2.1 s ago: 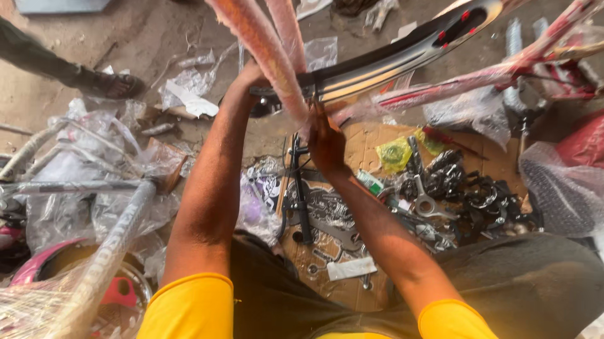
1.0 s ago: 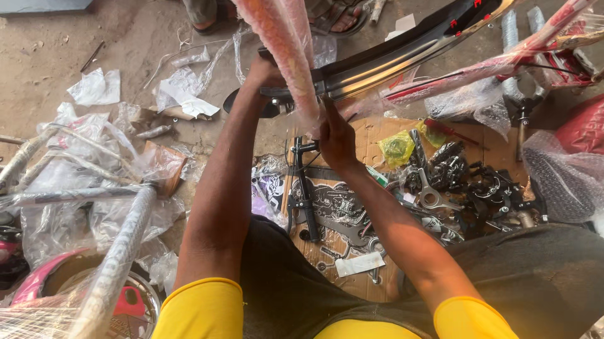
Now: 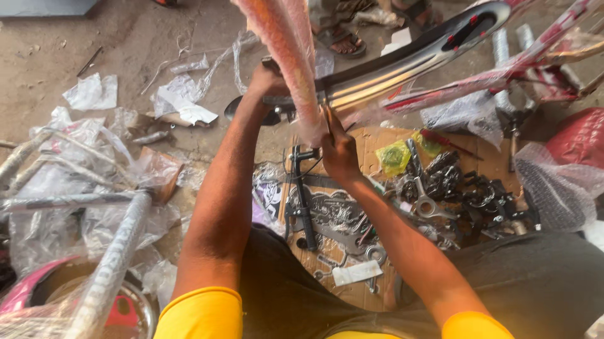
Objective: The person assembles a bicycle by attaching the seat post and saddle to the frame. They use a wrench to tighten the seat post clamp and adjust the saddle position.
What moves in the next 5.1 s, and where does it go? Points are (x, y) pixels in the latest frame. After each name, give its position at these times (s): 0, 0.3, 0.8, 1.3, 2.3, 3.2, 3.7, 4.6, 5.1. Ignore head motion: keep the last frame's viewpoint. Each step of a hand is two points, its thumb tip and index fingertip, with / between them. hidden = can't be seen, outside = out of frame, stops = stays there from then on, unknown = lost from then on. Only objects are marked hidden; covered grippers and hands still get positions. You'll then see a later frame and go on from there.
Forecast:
right hand: (325, 129)/(327, 116) (324, 129)/(317, 130) (328, 129)/(328, 109) (329, 123)/(323, 108) (325, 132)/(325, 105) (329, 126)/(329, 113) (328, 129)/(330, 106) (329, 125)/(326, 125) (328, 129)/(330, 103)

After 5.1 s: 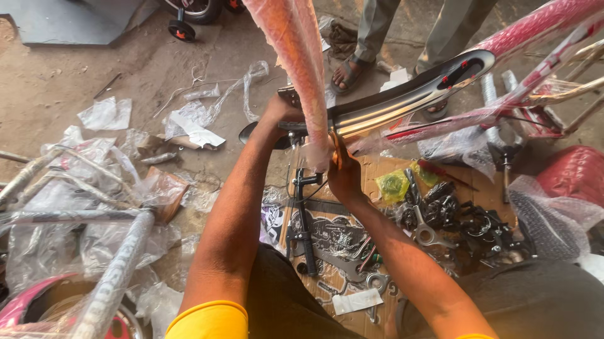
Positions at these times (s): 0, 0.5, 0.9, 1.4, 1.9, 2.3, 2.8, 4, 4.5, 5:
pink plastic-wrapped bicycle frame and fork: (308, 87) (308, 92) (309, 95) (309, 96) (310, 98) (311, 96) (317, 99) (320, 98) (325, 97) (341, 95)
black bicycle mudguard: (381, 108) (383, 108) (384, 109) (386, 108) (387, 108) (386, 108) (388, 108) (390, 109) (393, 110) (396, 106)
small metal wrench: (334, 137) (339, 146) (333, 143) (332, 140) (333, 141) (333, 140) (335, 140) (342, 146) (344, 147) (351, 145)
right hand: (334, 156)/(337, 132) (338, 153)/(336, 141) (332, 154)/(329, 159) (335, 155)/(338, 138) (333, 156)/(336, 136) (329, 151)/(327, 142) (332, 155)/(335, 130) (340, 156)/(345, 151) (337, 156)/(337, 150) (350, 157)/(348, 146)

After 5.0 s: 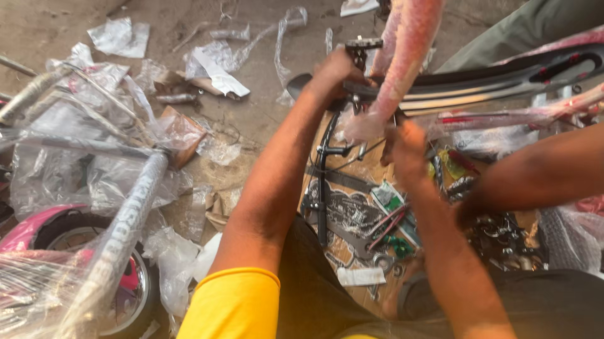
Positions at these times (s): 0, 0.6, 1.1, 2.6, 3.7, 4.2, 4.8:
pink plastic-wrapped bicycle frame and fork: (401, 62) (399, 55) (390, 56) (358, 22) (364, 55) (366, 59) (368, 60)
black bicycle mudguard: (462, 87) (461, 88) (459, 92) (430, 90) (443, 91) stops
small metal wrench: (396, 121) (394, 125) (390, 119) (377, 115) (380, 117) (377, 115) (383, 117)
left hand: (373, 87)/(356, 69) (373, 84)/(358, 69) (368, 83)/(354, 74) (369, 71)/(366, 55) (362, 82)/(356, 66) stops
right hand: (393, 133)/(391, 121) (389, 128)/(392, 118) (379, 129)/(378, 134) (375, 122)/(382, 103) (375, 126)/(372, 116) (372, 127)/(364, 130) (375, 122)/(371, 121)

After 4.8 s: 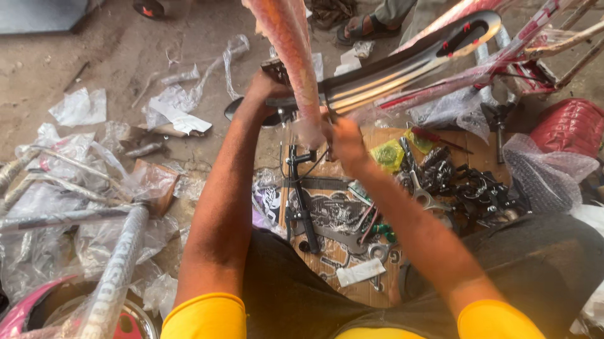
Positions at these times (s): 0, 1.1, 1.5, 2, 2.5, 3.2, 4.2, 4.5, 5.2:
black bicycle mudguard: (377, 80) (378, 80) (379, 79) (381, 81) (380, 95) (376, 93) (376, 85) stops
left hand: (302, 90)/(292, 78) (299, 93)/(289, 83) (298, 90)/(291, 77) (298, 91)/(288, 84) (279, 49)/(274, 46) (290, 96)/(280, 86) (299, 81)/(299, 70) (299, 86)/(296, 81) (300, 85)/(294, 82)
right hand: (323, 124)/(321, 123) (324, 127)/(324, 103) (330, 131)/(329, 109) (328, 128)/(320, 114) (324, 130)/(320, 138) (326, 130)/(324, 115) (320, 135)/(320, 115) (328, 137)/(327, 116) (328, 135)/(328, 112)

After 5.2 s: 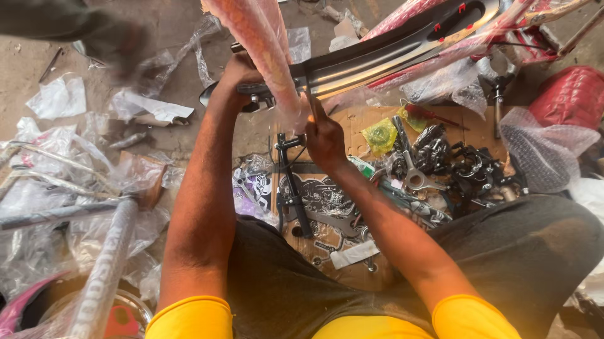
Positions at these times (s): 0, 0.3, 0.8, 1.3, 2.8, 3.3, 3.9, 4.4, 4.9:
pink plastic-wrapped bicycle frame and fork: (272, 58) (276, 54) (277, 58) (278, 59) (279, 54) (283, 58) (286, 80) (269, 68) (269, 67)
left hand: (280, 65)/(274, 62) (281, 71)/(273, 63) (280, 73)/(270, 65) (282, 74)/(270, 62) (283, 70)/(273, 59) (286, 72)/(273, 60) (278, 80)/(267, 68) (274, 63)/(268, 51) (275, 63)/(268, 51)
right hand: (312, 119)/(311, 94) (305, 111)/(305, 87) (306, 116)/(306, 90) (309, 119)/(308, 94) (317, 112)/(306, 100) (303, 117)/(307, 125) (315, 127)/(301, 121) (305, 111)/(303, 88) (300, 120)/(300, 125)

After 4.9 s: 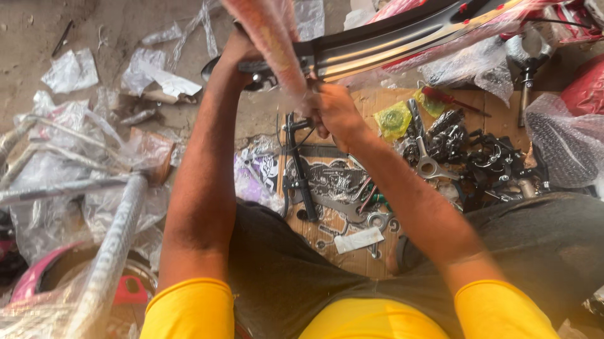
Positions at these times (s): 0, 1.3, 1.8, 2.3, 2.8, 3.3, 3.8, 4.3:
pink plastic-wrapped bicycle frame and fork: (277, 42) (278, 40) outside (266, 6) (269, 7) (268, 14) (318, 0) (326, 1)
black bicycle mudguard: (376, 45) (337, 55) (358, 36) (359, 28) (360, 31) (361, 29) (347, 36) (352, 34)
large flat steel spanner: (339, 207) (339, 207) (335, 199) (336, 205) (337, 196) (383, 30) (355, 9) (344, 20)
left hand: (284, 39)/(277, 26) (226, 20)/(233, 23) outside/(270, 10) outside/(253, 1) outside outside/(265, 16) (263, 39)/(251, 21) (267, 39)/(260, 27)
right hand: (308, 101)/(308, 107) (326, 205)/(323, 192) (331, 204)/(331, 189) (334, 209)/(330, 198) (344, 205)/(349, 200) (407, 72)/(399, 65) (335, 2)/outside (339, 6)/(344, 9)

